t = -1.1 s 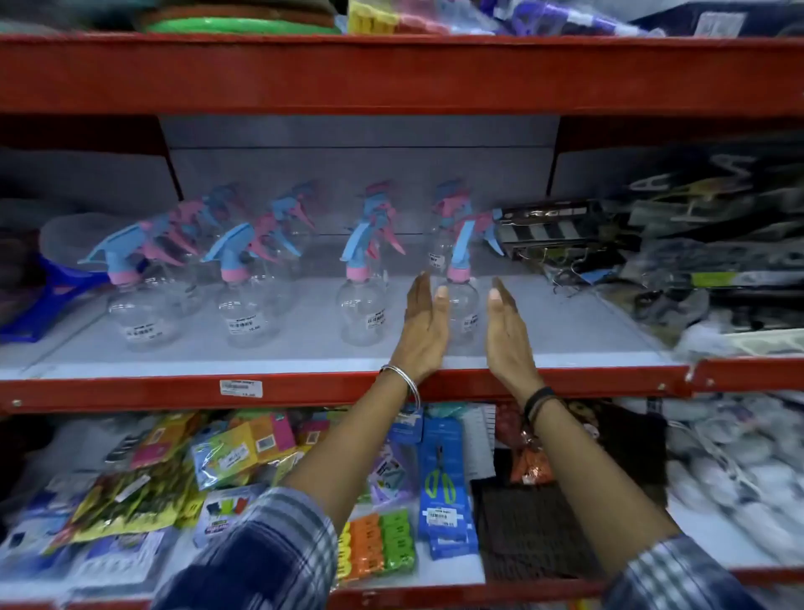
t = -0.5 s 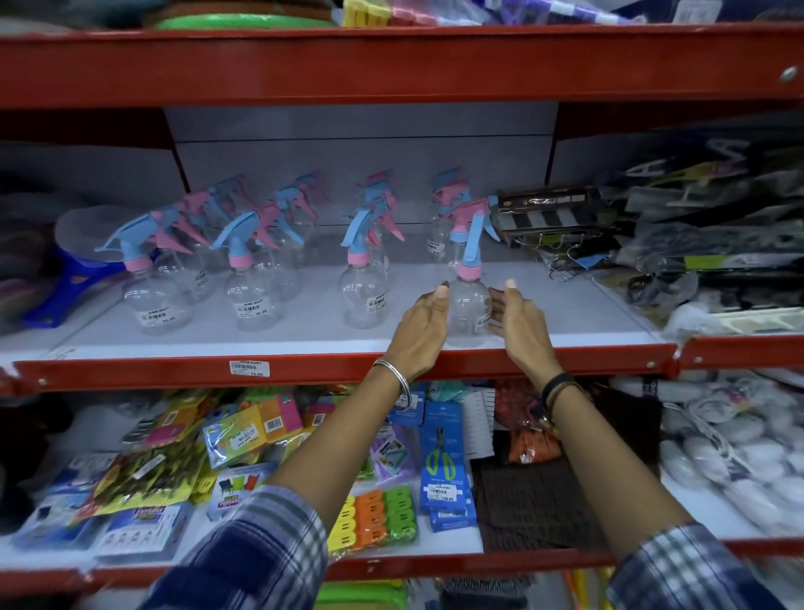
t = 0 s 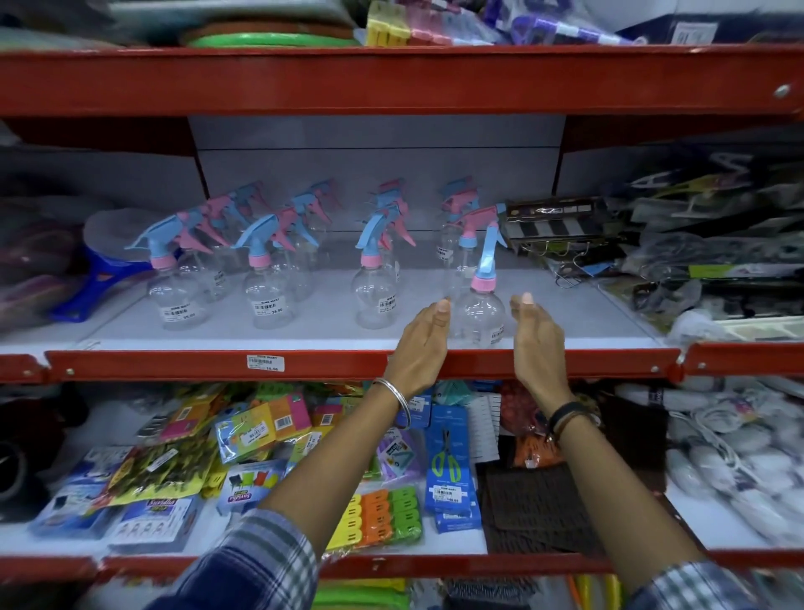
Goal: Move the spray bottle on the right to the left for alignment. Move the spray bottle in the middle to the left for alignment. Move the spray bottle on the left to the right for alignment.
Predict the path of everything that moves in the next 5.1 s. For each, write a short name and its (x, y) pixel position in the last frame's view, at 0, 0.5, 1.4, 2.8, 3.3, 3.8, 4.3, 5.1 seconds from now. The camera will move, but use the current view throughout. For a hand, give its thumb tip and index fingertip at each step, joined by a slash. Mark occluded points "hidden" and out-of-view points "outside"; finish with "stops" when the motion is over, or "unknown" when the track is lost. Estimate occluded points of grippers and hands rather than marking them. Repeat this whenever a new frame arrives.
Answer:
clear spray bottle with blue and pink trigger: (373, 280) (373, 280) (369, 303) stops
clear spray bottle with blue and pink trigger: (265, 282) (265, 282) (265, 282) (245, 302) stops
clear spray bottle with blue and pink trigger: (172, 282) (172, 282) (172, 282) (172, 282) (172, 282) (171, 281) (155, 299) (138, 303)
left hand: (445, 301)/(451, 293) (327, 253)/(360, 265) (316, 300)/(339, 298) (170, 280)/(227, 284) (96, 279)/(165, 283) (65, 261)/(131, 270) (35, 278)/(116, 289) outside/(93, 295)
right hand: (529, 295)/(504, 306) (398, 260)/(396, 263) (397, 293)/(394, 299) (250, 272)/(263, 290) (208, 298)/(221, 284) (141, 252)/(169, 264) (123, 271)/(164, 279) (107, 282)/(155, 303)

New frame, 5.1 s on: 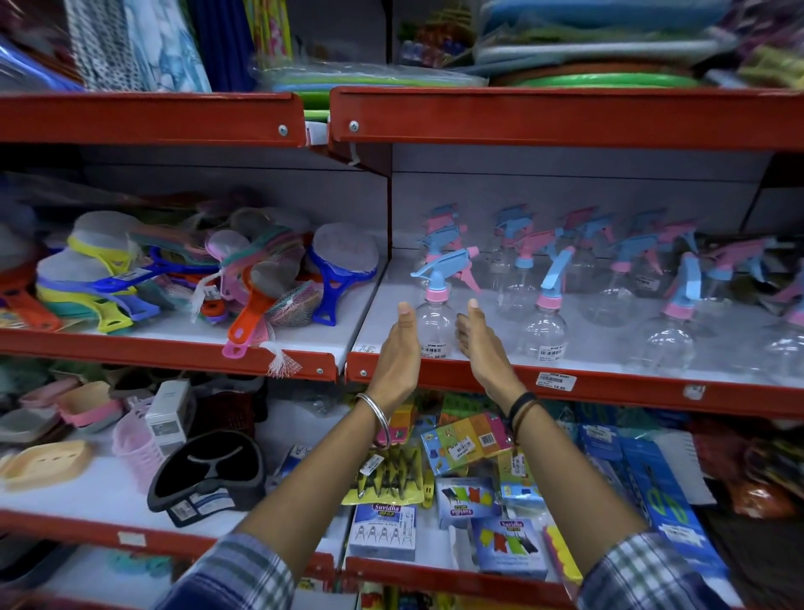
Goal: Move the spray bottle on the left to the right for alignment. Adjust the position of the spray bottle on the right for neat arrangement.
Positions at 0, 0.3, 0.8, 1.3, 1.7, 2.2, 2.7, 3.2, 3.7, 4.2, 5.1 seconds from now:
clear spray bottle with blue and pink trigger: (785, 340) (785, 340) (785, 340) (785, 340) (785, 340) (785, 340) (785, 340) (785, 340) (785, 340) outside outside
left hand: (408, 301)/(415, 304) (401, 299)/(413, 305) (492, 324)/(511, 322) (541, 307)/(530, 317) (538, 298)/(552, 318) (600, 330)/(586, 311) (689, 329)/(658, 325) (702, 307)/(658, 318) outside/(769, 333) outside/(789, 336) outside
right hand: (470, 294)/(450, 314) (466, 297)/(451, 313) (610, 316)/(575, 306) (606, 307)/(566, 320) (619, 315)/(568, 327) (743, 329)/(691, 321) (756, 305)/(676, 321) (773, 323)/(695, 329) outside outside outside

